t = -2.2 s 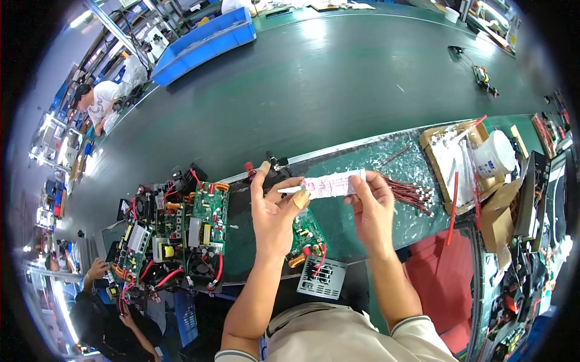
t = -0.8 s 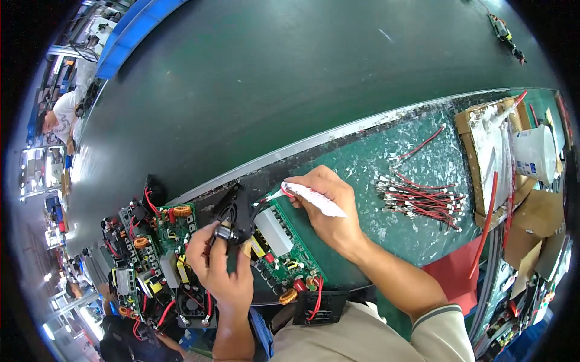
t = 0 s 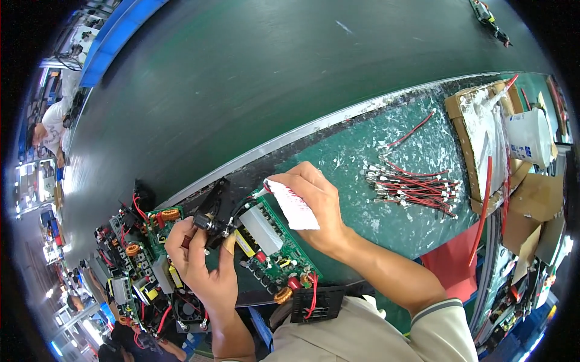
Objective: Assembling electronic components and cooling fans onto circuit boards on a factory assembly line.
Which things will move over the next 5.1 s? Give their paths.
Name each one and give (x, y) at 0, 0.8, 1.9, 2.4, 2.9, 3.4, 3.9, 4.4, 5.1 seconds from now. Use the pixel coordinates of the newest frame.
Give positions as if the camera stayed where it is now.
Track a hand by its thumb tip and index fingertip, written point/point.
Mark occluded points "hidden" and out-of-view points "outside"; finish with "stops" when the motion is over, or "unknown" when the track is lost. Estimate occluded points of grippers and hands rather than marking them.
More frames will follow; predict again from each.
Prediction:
white glue tube: (292, 205) (291, 207) (308, 190) (347, 128) stops
green circuit board with fan: (267, 246) (268, 246) (267, 247) (254, 258) (263, 235) (259, 251) (260, 256) stops
black socket end panel: (317, 304) (317, 304) (317, 304) (331, 311) (355, 250) (358, 247) stops
thin red and black wire: (411, 131) (411, 131) (411, 131) (411, 131) (411, 131) (407, 122) (430, 119) (308, 281) (322, 282)
left hand: (229, 237)/(206, 223) (228, 235)/(204, 223) (222, 230)/(201, 215) (183, 255)/(164, 245) (193, 255)/(193, 253) (231, 304)/(199, 298) (288, 308)/(283, 305) (285, 298)/(269, 274) (289, 291)/(265, 273)
right hand: (281, 204)/(272, 180) (279, 206)/(273, 178) (297, 176)/(292, 158) (347, 313)/(354, 265) (371, 266)/(363, 224) (418, 123)/(416, 120) (443, 128)/(437, 116) (329, 268)/(321, 264) (307, 283)/(303, 278)

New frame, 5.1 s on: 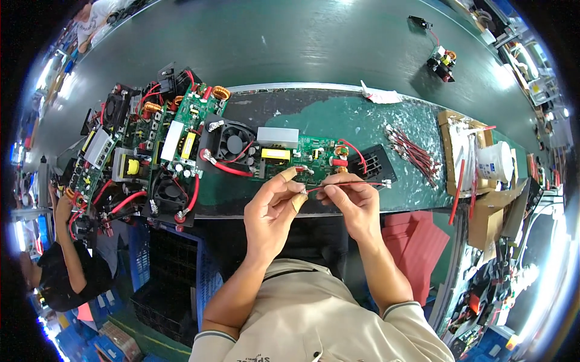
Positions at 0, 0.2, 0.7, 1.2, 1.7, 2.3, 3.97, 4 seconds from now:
black socket end panel: (373, 165) (373, 165) (373, 165) (373, 165) (373, 165) (373, 165) (358, 165) (360, 165)
thin red and black wire: (346, 184) (359, 170) (327, 152) (323, 153) (318, 142) (333, 147) (335, 162) (336, 162)
left hand: (302, 199)/(291, 169) (291, 195)/(279, 171) (307, 197)/(297, 163) (304, 194)/(296, 159) (303, 193)/(297, 160) (320, 150)/(328, 132) (332, 181)/(344, 171) (331, 180)/(344, 170)
right hand: (328, 188)/(325, 183) (331, 175)/(328, 169) (310, 154)/(310, 148) (309, 155)/(309, 148) (311, 150)/(312, 142) (343, 152)/(337, 151) (372, 173)/(387, 168) (370, 173)/(383, 170)

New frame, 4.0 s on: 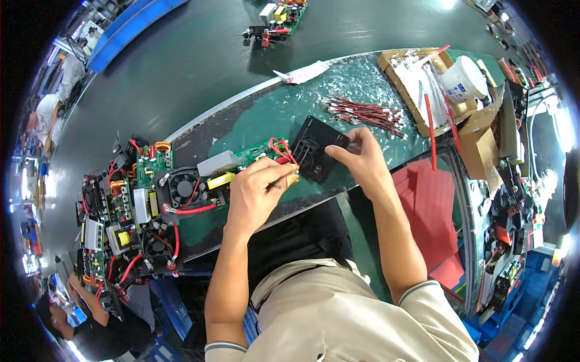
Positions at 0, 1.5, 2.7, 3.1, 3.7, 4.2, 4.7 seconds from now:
black socket end panel: (319, 148) (317, 121) (345, 127) (338, 109) (312, 119) (297, 135) (294, 104)
left hand: (287, 179)/(294, 164) (284, 176)/(293, 164) (289, 164)/(287, 152) (296, 161)/(296, 149) (288, 158)/(290, 146) (286, 161)/(287, 152) (284, 164)/(290, 149)
right hand: (330, 153)/(343, 143) (338, 153)/(329, 129) (341, 142)/(336, 134) (332, 131)/(329, 129) (309, 152)/(308, 146) (306, 166)/(301, 134) (300, 161)/(300, 163)

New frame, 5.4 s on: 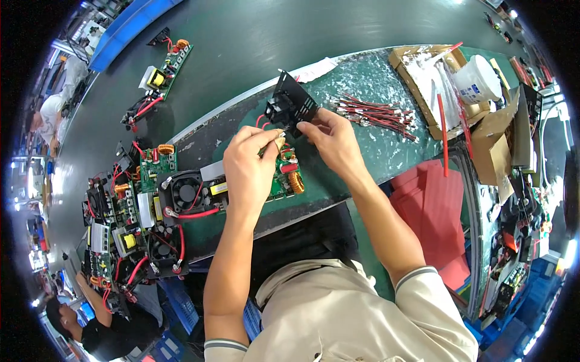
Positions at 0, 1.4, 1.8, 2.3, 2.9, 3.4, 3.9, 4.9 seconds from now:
black socket end panel: (292, 102) (306, 121) (310, 121) (309, 129) (308, 124) (305, 97) (308, 100) (308, 100)
green circuit board with fan: (159, 80) (159, 80) (123, 104) (139, 105) (306, 9) (261, 34) stops
left hand: (276, 142)/(276, 131) (291, 147)/(290, 142) (151, 90)/(137, 79) (137, 115)/(132, 107) (306, 18)/outside (237, 68)/(232, 36) (282, 194)/(245, 147) (285, 184)/(247, 149)
right hand: (301, 131)/(305, 125) (308, 147)/(308, 137) (319, 149)/(322, 144) (311, 170)/(319, 162) (305, 159)/(312, 153) (325, 118)/(328, 118) (303, 186)/(294, 141) (298, 182)/(299, 150)

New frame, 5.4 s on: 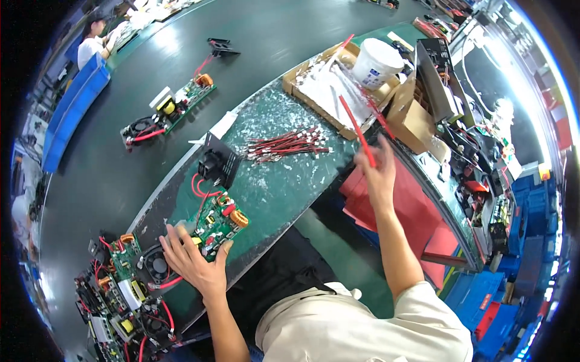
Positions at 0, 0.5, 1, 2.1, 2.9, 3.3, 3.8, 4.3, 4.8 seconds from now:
long red-handled brush: (356, 129) (380, 97) (373, 102) (380, 105) (286, 265) (287, 267) (267, 267) (264, 260) (260, 258)
right hand: (362, 153)/(373, 138) (359, 94)/(360, 92) (356, 97)/(355, 93) (361, 101)/(362, 95) (273, 243)/(263, 241) (267, 239)/(253, 241) (250, 245)/(235, 248) (245, 237)/(231, 241) (247, 229)/(231, 232)

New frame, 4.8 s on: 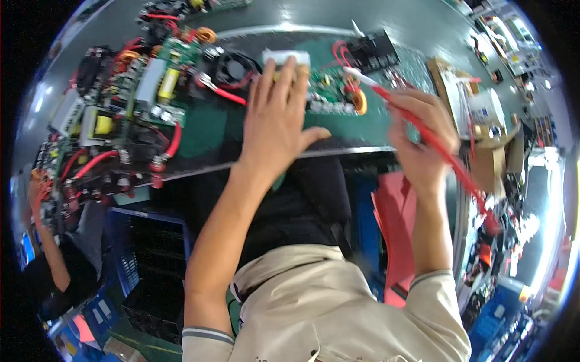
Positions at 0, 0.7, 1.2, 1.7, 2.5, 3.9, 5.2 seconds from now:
white glue tube: (364, 37) (364, 37) (364, 37) (364, 37) (414, 61) (419, 67) (419, 67)
green circuit board with fan: (310, 89) (276, 94) outside outside stops
black socket end panel: (373, 52) (373, 52) outside outside stops
thin red and black wire: (328, 70) (328, 70) outside hidden hidden hidden hidden
green circuit board with fan: (186, 7) (186, 7) (186, 7) (186, 7) (186, 7) hidden (308, 104)
long red-handled brush: (424, 131) (463, 126) (488, 121) (466, 110) (458, 116) (465, 125) (465, 125)
left hand: (323, 129)/(301, 66) (236, 37)/(233, 6) outside outside (391, 68)/(393, 63) unknown
right hand: (400, 110)/(398, 96) (444, 126)/(448, 119) (470, 133)/(476, 128) (443, 118)/(450, 103) (450, 135)/(452, 118) (354, 95)/(352, 79) (327, 68)/(320, 49)

